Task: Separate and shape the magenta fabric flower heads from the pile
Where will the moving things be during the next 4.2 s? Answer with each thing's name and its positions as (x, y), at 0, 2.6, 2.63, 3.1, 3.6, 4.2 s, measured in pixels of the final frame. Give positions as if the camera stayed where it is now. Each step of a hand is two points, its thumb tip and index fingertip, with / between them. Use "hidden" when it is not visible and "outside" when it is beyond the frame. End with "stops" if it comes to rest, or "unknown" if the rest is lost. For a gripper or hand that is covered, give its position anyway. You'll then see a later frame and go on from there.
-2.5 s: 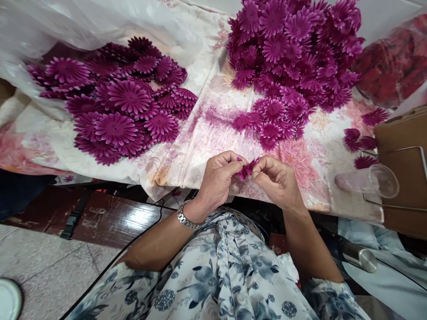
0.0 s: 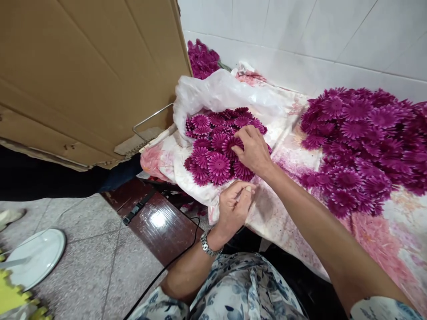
small stack of magenta fabric flowers: (236, 147) hidden hidden hidden hidden (369, 214)
left hand: (250, 188)/(257, 190) (392, 203)/(410, 189) (398, 206)/(417, 193) (394, 200)/(414, 184) (373, 194)/(401, 193) (343, 190)/(380, 202)
right hand: (235, 146)/(233, 139) outside/(400, 176) outside/(397, 174) outside/(409, 182) (422, 229)/(403, 183) (378, 228)/(386, 201)

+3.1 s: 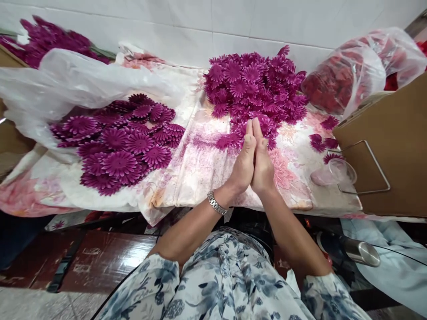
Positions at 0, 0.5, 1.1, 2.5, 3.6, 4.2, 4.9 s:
small stack of magenta fabric flowers: hidden hidden (243, 150) (222, 160) hidden hidden hidden
left hand: (247, 132)/(258, 116) (240, 134)/(256, 126) (224, 140)/(245, 138) (211, 130)/(230, 117) (237, 149)/(247, 148) (242, 151)/(243, 138) (229, 145)/(245, 149)
right hand: (261, 139)/(250, 115) (254, 144)/(246, 117) (249, 157)/(247, 135) (223, 166)/(228, 132) (239, 156)/(233, 132) (250, 136)/(234, 122) (242, 141)/(228, 145)

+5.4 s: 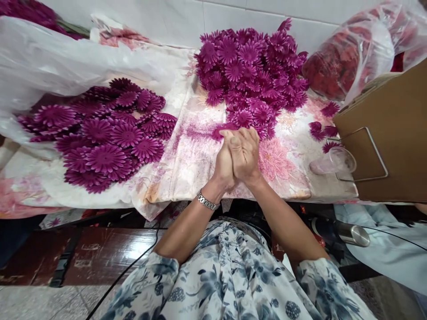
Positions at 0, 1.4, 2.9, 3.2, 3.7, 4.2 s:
small stack of magenta fabric flowers: hidden (235, 157) (230, 165) (225, 163) (197, 158) (195, 155)
small stack of magenta fabric flowers: hidden (239, 156) (233, 165) (241, 165) (243, 168) (231, 169)
right hand: (234, 136)/(221, 136) (240, 162)/(239, 150) (240, 165)/(238, 167) (246, 161)/(246, 162) (248, 164)/(248, 165) (237, 166)/(237, 168)

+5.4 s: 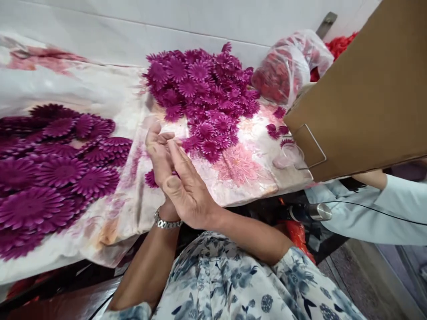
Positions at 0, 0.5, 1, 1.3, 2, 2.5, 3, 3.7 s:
small stack of magenta fabric flowers: hidden hidden hidden hidden (226, 171) (226, 167) (223, 169) (215, 166)
right hand: (162, 169)/(167, 131) (216, 146)/(212, 118) (229, 136)/(221, 114) (231, 146)/(224, 120) (266, 139)/(260, 126) (276, 162)/(284, 159) (289, 157)/(287, 155) (220, 166)/(218, 154)

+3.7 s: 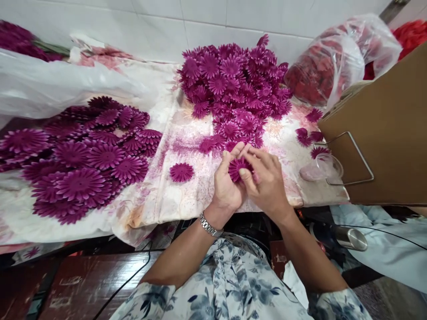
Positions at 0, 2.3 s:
left hand: (227, 150)/(243, 145) (243, 142)/(254, 134)
right hand: (246, 171)/(245, 157) (243, 144)/(241, 108)

